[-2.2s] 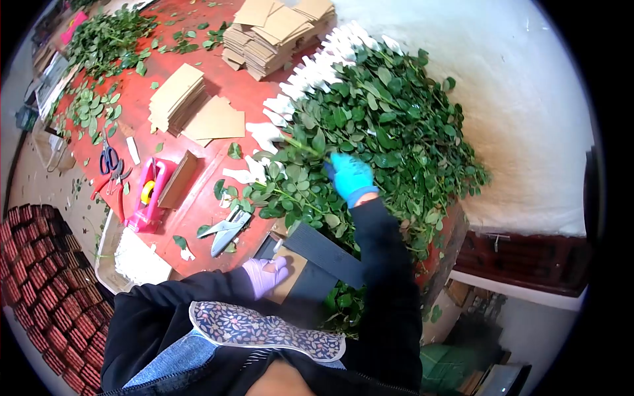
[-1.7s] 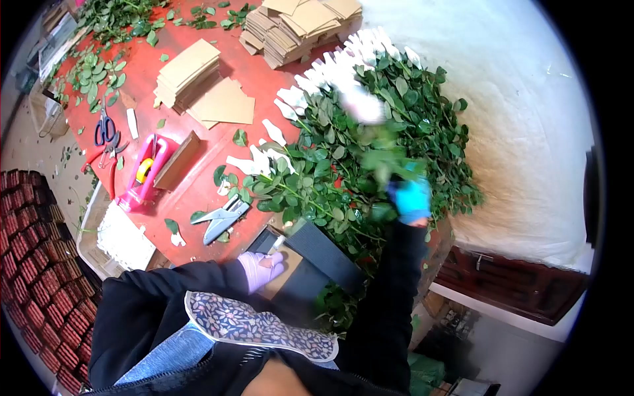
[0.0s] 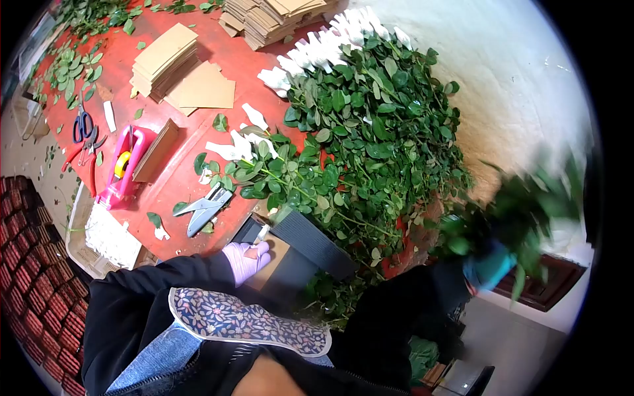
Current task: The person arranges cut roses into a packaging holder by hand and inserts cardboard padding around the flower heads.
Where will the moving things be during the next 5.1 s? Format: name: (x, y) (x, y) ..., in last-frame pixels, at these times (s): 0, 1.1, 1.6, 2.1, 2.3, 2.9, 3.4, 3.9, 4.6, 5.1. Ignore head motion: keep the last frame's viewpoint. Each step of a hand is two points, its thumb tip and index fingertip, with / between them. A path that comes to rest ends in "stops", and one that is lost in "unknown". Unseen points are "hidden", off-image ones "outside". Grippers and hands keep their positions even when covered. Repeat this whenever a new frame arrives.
bunch of pink roses: (515, 213) (302, 130) (311, 152) (380, 154) (516, 231) (289, 133) (287, 130) (413, 119) (279, 127) (278, 140)
right hand: (514, 230)/(513, 201) (329, 146)/(331, 132) (340, 165)/(339, 152) (403, 151)/(399, 139) (490, 206)/(490, 193) (317, 154)/(320, 131) (307, 150)/(314, 141) (390, 159)/(394, 137) (303, 157)/(316, 145) (295, 164)/(306, 151)

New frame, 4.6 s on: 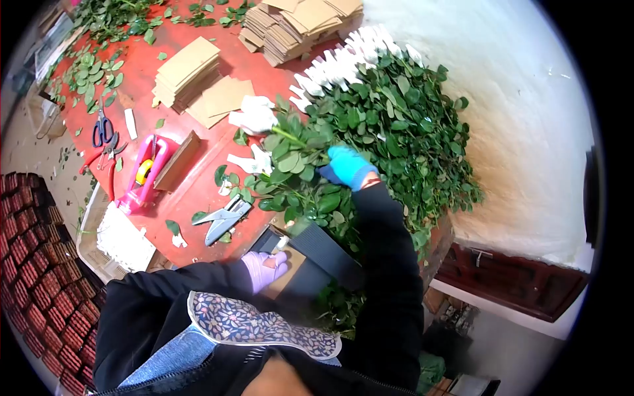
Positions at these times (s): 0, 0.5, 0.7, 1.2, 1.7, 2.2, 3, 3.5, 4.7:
bunch of pink roses: (297, 142) (296, 153) (297, 146) (432, 138) (332, 310) (306, 304) (307, 296) (305, 292) (304, 290)
left hand: (268, 280)/(286, 265) (273, 276)/(282, 264) (268, 279)/(282, 265) (265, 276)/(286, 265) (272, 270)/(283, 263) (269, 256)/(288, 258) (251, 293)/(270, 287) (262, 287)/(282, 272) (259, 284)/(275, 279)
right hand: (319, 172)/(332, 159) (312, 177)/(322, 165) (315, 171)/(325, 159) (428, 183)/(432, 170) (353, 329)/(352, 318) (326, 324)/(328, 314) (329, 313)/(327, 307) (330, 299)/(322, 300) (332, 300)/(334, 295)

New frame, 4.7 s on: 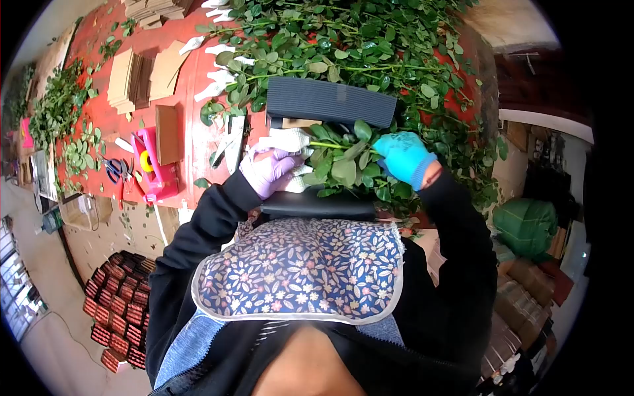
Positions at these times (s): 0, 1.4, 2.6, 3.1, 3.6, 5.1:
bunch of pink roses: (342, 160) (326, 160) (324, 168) (322, 165) (319, 165) (328, 150)
white mesh bud sleeve: hidden (303, 125) (303, 142) (245, 146) hidden hidden
left hand: (290, 180)/(300, 165) (285, 172)/(301, 152) (289, 149)/(290, 144) (227, 137)/(231, 140) (259, 130)/(260, 132) (281, 169)/(280, 165)
right hand: (383, 157)/(382, 151) (332, 147)/(330, 124) (332, 146)/(329, 136) (336, 144)/(330, 135) (338, 144)/(329, 132) (319, 177)/(324, 173)

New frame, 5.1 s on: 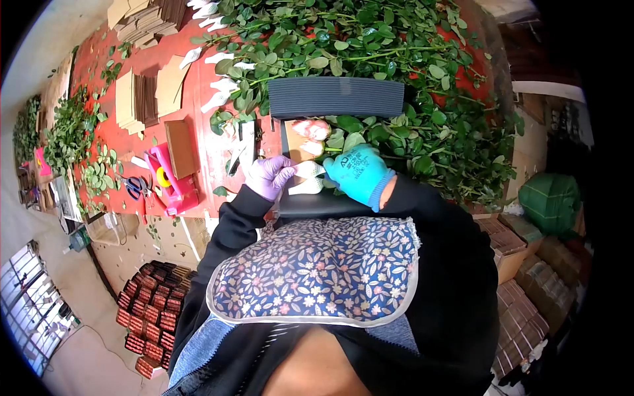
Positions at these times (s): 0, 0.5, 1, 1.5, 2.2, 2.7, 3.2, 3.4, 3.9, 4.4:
bunch of pink roses: (342, 147) (338, 148) (339, 147) (339, 150) (338, 149) (329, 153) (334, 151) stops
white mesh bud sleeve: (308, 169) (227, 244) hidden hidden hidden hidden hidden hidden hidden hidden
white mesh bud sleeve: (307, 186) (307, 186) (305, 186) (244, 202) hidden hidden hidden hidden hidden hidden
left hand: (296, 171)/(295, 167) (216, 232)/(214, 231) (295, 191)/(285, 187) (232, 211)/(225, 212) (284, 164)/(287, 140) (280, 164)/(283, 139) (289, 178)/(289, 148) (284, 176)/(286, 144) (290, 171)/(294, 143) (305, 173)/(301, 161)
right hand: (336, 174)/(340, 170) (341, 172)/(341, 165) (334, 185)/(341, 180) (333, 190)/(340, 187) (333, 189)/(341, 183) (329, 176)/(334, 166) (331, 176)/(338, 155) (328, 175)/(334, 153) (333, 174)/(336, 156) (324, 189)/(327, 184)

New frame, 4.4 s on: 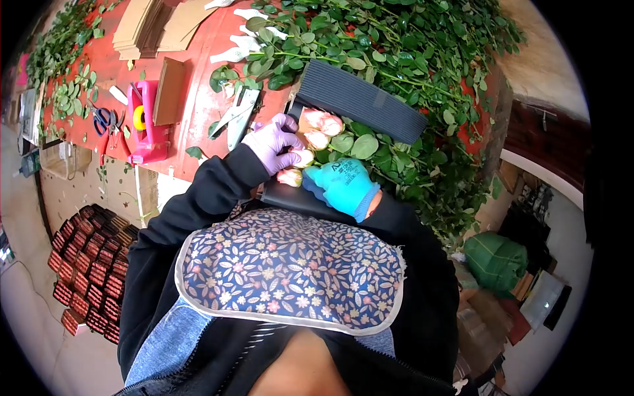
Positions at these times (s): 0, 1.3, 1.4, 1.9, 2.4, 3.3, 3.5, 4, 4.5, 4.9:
bunch of pink roses: (337, 150) (336, 159) (337, 160) (329, 165) (322, 176) (328, 170) (331, 170) (328, 170) (324, 174) (324, 174)
single pink rose: (317, 140) (317, 140) (317, 140) (317, 140) (303, 148) (325, 149) (331, 151) (350, 161) (326, 154) (324, 156)
left hand: (300, 164)/(300, 150) (288, 188)/(304, 183) (296, 184)/(313, 167) (295, 180)/(309, 161) (292, 178)/(306, 164) (293, 177)/(304, 171) (291, 177)/(302, 170) (292, 179)/(301, 172) (298, 163)/(308, 144) (309, 168)/(317, 152)
right hand: (314, 185)/(318, 181) (325, 171)/(327, 166) (325, 171)/(327, 166) (336, 158)/(345, 146) (327, 160)/(327, 154) (337, 162)/(332, 147) (340, 162)/(334, 145) (349, 167)/(343, 153) (332, 165)/(334, 159) (331, 164)/(335, 159)

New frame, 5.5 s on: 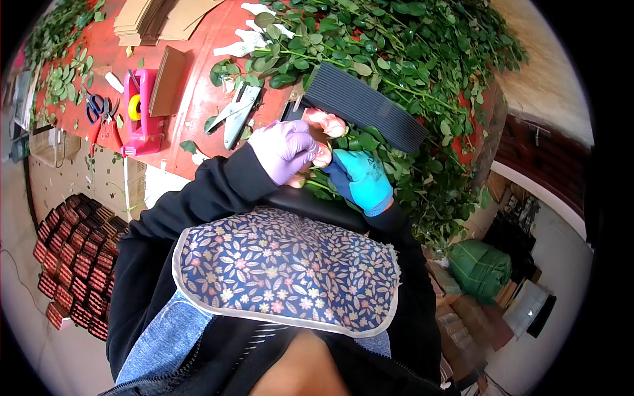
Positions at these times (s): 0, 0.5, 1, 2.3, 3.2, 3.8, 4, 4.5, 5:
bunch of pink roses: (323, 176) (323, 176) (321, 174) (352, 170) (340, 165) (339, 172) (337, 163) (333, 171) (336, 172)
single pink rose: (322, 155) (324, 154) (339, 158) (572, 289) (358, 74) stops
left hand: (311, 153)/(312, 149) (269, 152)/(268, 149) (274, 165)/(285, 155) (291, 174)/(308, 175) (285, 176)/(305, 175) (282, 176)/(305, 177) (283, 175)/(306, 176) (298, 185)/(312, 172) (293, 183)/(314, 166)
right hand: (327, 168)/(332, 162) (331, 165)/(333, 158) (339, 169)/(334, 152) (559, 262)/(571, 252) (356, 167)/(363, 147) (354, 178)/(358, 162) (352, 174)/(354, 157) (343, 160)/(337, 139) (348, 161)/(337, 147)

